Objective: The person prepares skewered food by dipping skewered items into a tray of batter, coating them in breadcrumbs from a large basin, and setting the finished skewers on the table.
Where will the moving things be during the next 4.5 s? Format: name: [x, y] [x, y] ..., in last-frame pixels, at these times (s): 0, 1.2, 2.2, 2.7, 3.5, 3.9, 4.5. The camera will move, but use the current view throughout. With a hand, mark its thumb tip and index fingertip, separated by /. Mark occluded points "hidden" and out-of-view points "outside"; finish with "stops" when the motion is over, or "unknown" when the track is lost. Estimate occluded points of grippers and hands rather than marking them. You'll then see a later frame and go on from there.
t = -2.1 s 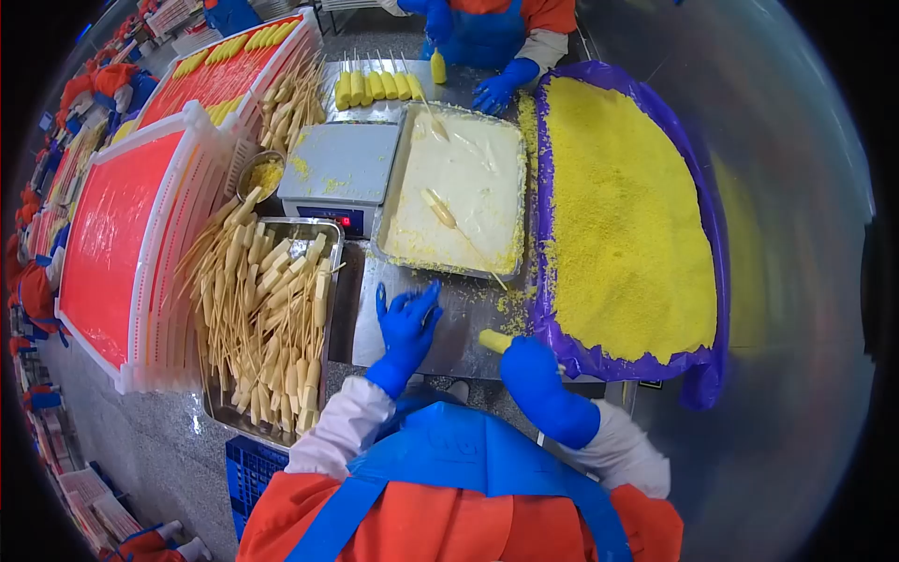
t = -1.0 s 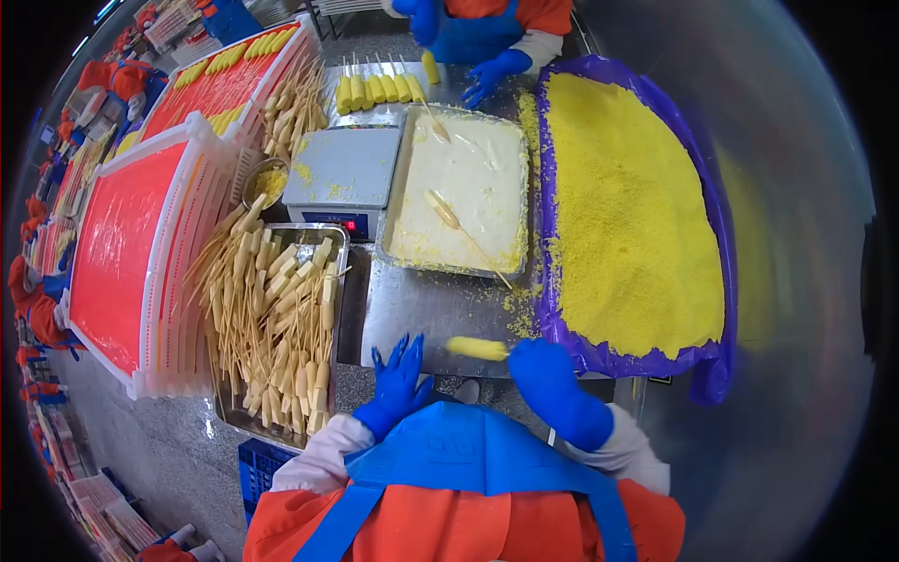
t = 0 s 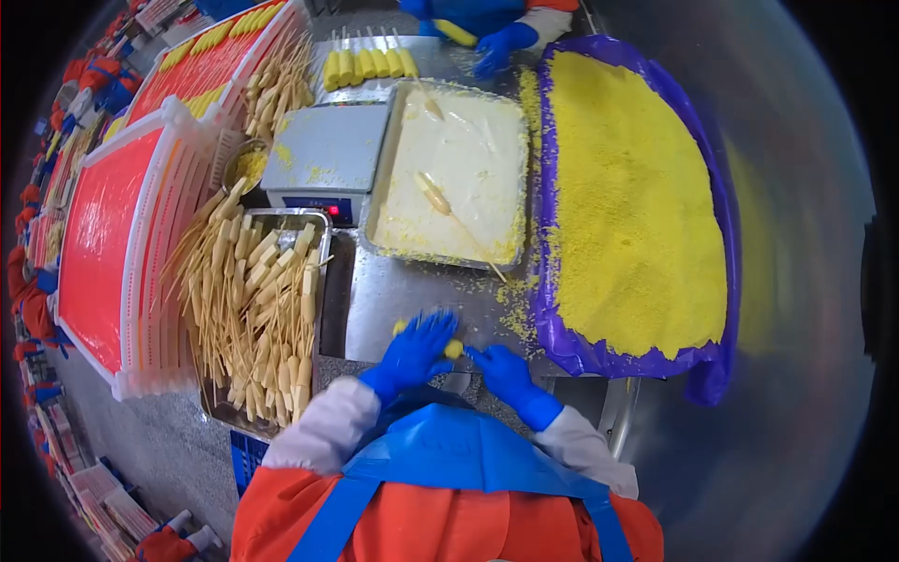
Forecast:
yellow breaded skewer: [428, 339] [394, 300] [368, 323] [410, 315] [333, 303] stops
pale food skewer: hidden hidden hidden hidden hidden [229, 96] [272, 197]
left hand: [452, 367]/[452, 321] [344, 315]/[402, 286] [328, 324]/[377, 296] [354, 340]/[305, 303] [235, 190]/[229, 189] [226, 107]/[242, 102] [254, 189]/[285, 157]
right hand: [487, 364]/[468, 348] [447, 368]/[447, 353] [423, 373]/[427, 362] [366, 371]/[371, 365] [504, 296]/[514, 278] [493, 273]/[500, 266] [480, 224]/[487, 214]

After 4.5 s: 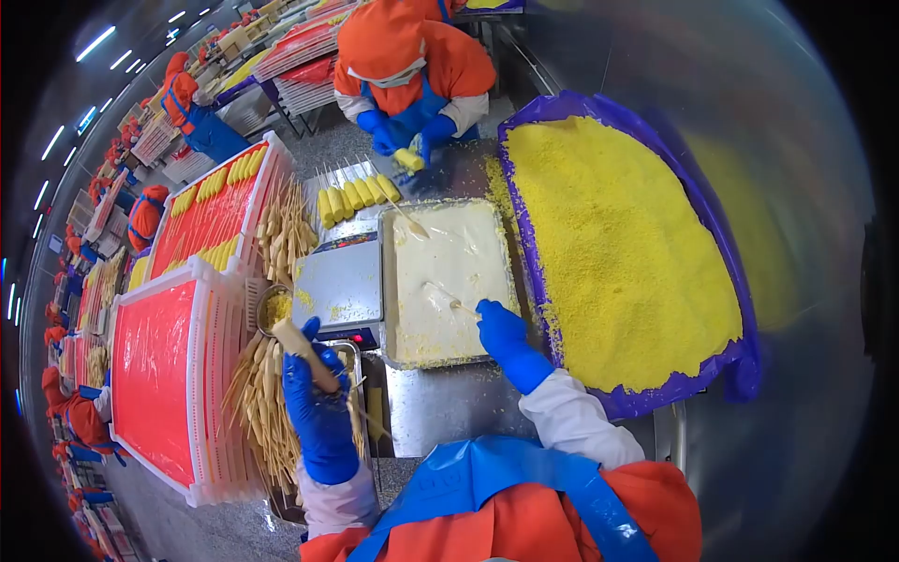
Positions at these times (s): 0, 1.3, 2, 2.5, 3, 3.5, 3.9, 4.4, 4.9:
coated food skewer: [441, 298] [627, 281] [654, 360] [644, 357] [654, 353] [657, 340] [656, 323] [667, 350] [652, 357]
pale food skewer: [305, 354] [440, 309] stops
left hand: [292, 357]/[306, 326] [507, 327]/[470, 296] [665, 289]/[667, 259] [672, 362]/[678, 333] [681, 357]/[693, 328] [686, 337]/[697, 305] [624, 287]/[601, 260] [641, 350]/[651, 323] [637, 288]/[634, 255]
right hand: [479, 322]/[483, 312] [650, 339]/[652, 331] [692, 366]/[693, 367] [683, 364]/[682, 365] [690, 362]/[689, 361] [684, 360]/[685, 355] [688, 347]/[689, 347] [697, 369]/[697, 367] [682, 369]/[685, 371]

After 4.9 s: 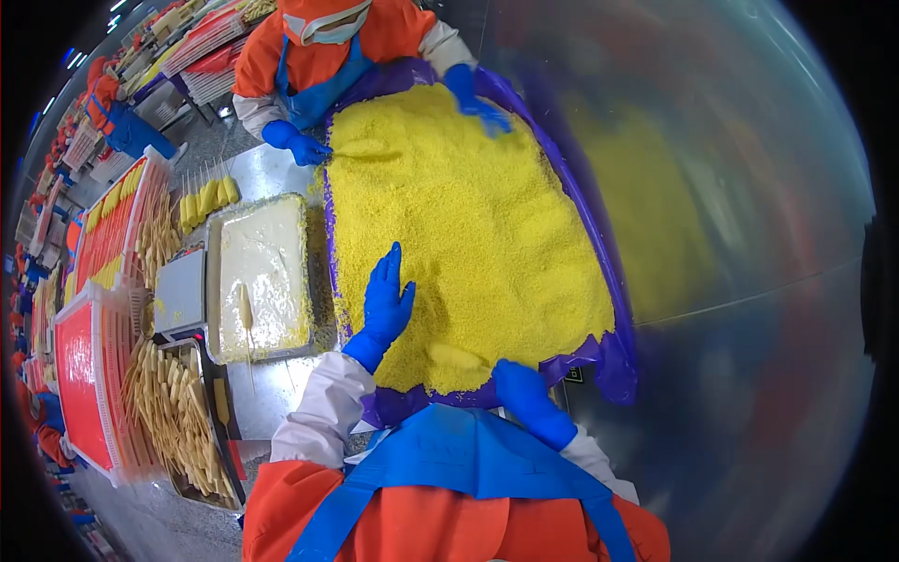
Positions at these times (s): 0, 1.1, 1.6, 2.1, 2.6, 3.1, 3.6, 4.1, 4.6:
coated food skewer: [455, 357] [467, 324] [465, 342] [467, 336] [468, 330] [471, 343] [469, 336] [414, 290] [302, 322]
left hand: [412, 283]/[399, 247] [396, 280]/[383, 252] [494, 351]/[507, 316] [487, 396]/[509, 362] [398, 277]/[378, 249] [504, 352]/[519, 315] [432, 284]/[420, 254] [340, 292]/[387, 265] [256, 334]/[281, 315]
right hand: [495, 374]/[502, 375] [505, 347]/[512, 348] [503, 362]/[509, 361] [501, 384]/[509, 376] [505, 359]/[514, 358] [506, 369]/[515, 368] [505, 359]/[513, 358] [437, 353]/[436, 351] [306, 378]/[309, 371]

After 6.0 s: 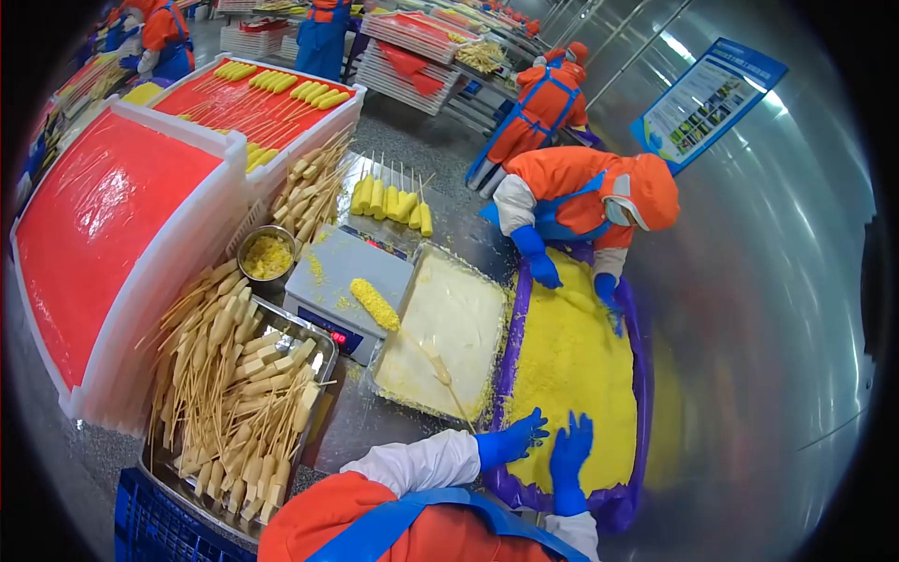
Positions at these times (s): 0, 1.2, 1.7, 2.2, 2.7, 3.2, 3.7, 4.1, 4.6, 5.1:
coated food skewer: [374, 303] [458, 330] [455, 336] [448, 339] [500, 397] [509, 438] [517, 449] [524, 431] [532, 413] [474, 394]
pale food skewer: [437, 364] [478, 360] [489, 375] [460, 395] stops
left hand: [538, 409]/[550, 422] [467, 397]/[478, 396] [459, 396]/[474, 395] [464, 402]/[475, 399] [522, 468]/[521, 465] [559, 418]/[572, 403] [570, 455]/[586, 436] [577, 442]/[596, 421] [580, 384]/[579, 383] [468, 387]/[502, 400]
right hand: [560, 431]/[572, 415] [509, 423]/[508, 415] [503, 433]/[502, 425] [495, 437]/[499, 425] [532, 445]/[529, 441] [554, 461]/[553, 464] [557, 467]/[556, 469] [562, 462]/[561, 461] [566, 453]/[559, 455] [485, 462]/[484, 456]

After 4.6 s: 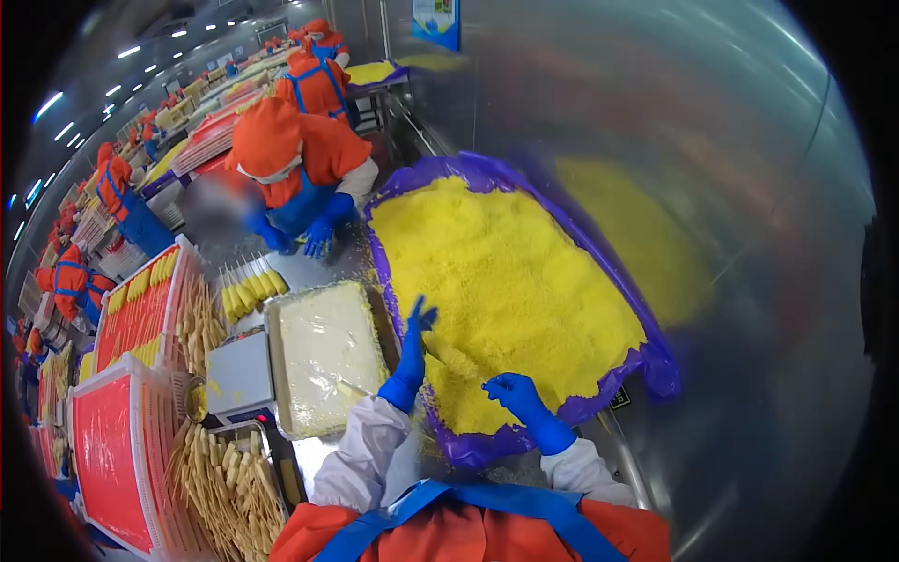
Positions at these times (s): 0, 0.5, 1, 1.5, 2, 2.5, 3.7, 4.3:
coated food skewer: [454, 360] [362, 396] [355, 422] [368, 457] [367, 471] [363, 495] [368, 486] [372, 492]
left hand: [422, 317]/[441, 309] [327, 395]/[372, 382] [319, 429]/[358, 414] [388, 447]/[382, 417] [393, 487]/[384, 451] [383, 525]/[373, 494] [397, 512]/[395, 477] [371, 526]/[365, 508]
right hand: [486, 384]/[487, 388] [394, 446]/[396, 440] [395, 469]/[396, 460] [419, 470]/[414, 464] [424, 482]/[407, 475] [417, 502]/[399, 495] [426, 490]/[407, 486] [414, 495]/[409, 491]

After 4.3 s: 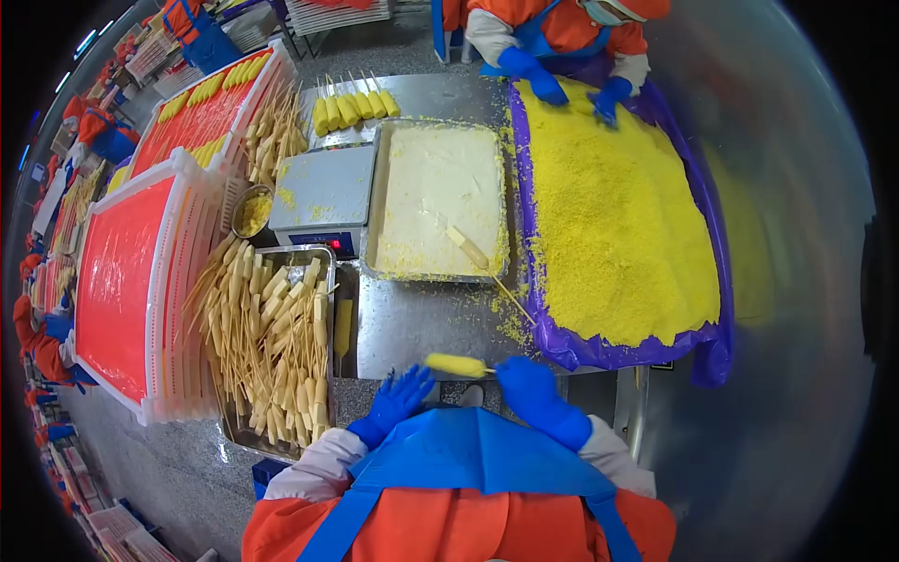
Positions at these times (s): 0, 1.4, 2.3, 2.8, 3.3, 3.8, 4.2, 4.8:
coated food skewer: [457, 365] [466, 340] [427, 350] [404, 368] [360, 347] [352, 349] [366, 357] [332, 351]
left hand: [425, 402]/[428, 379] [432, 384]/[433, 357] [459, 380]/[460, 336] [415, 407]/[423, 380] [347, 350]/[349, 327] [345, 333]/[387, 301] [347, 341]/[391, 307] [326, 355]/[365, 320]
right hand: [505, 381]/[499, 374] [513, 365]/[513, 364] [491, 374]/[473, 360] [480, 387]/[466, 376] [472, 354]/[471, 349] [433, 368]/[431, 360] [439, 369]/[438, 358] [417, 377]/[418, 368]

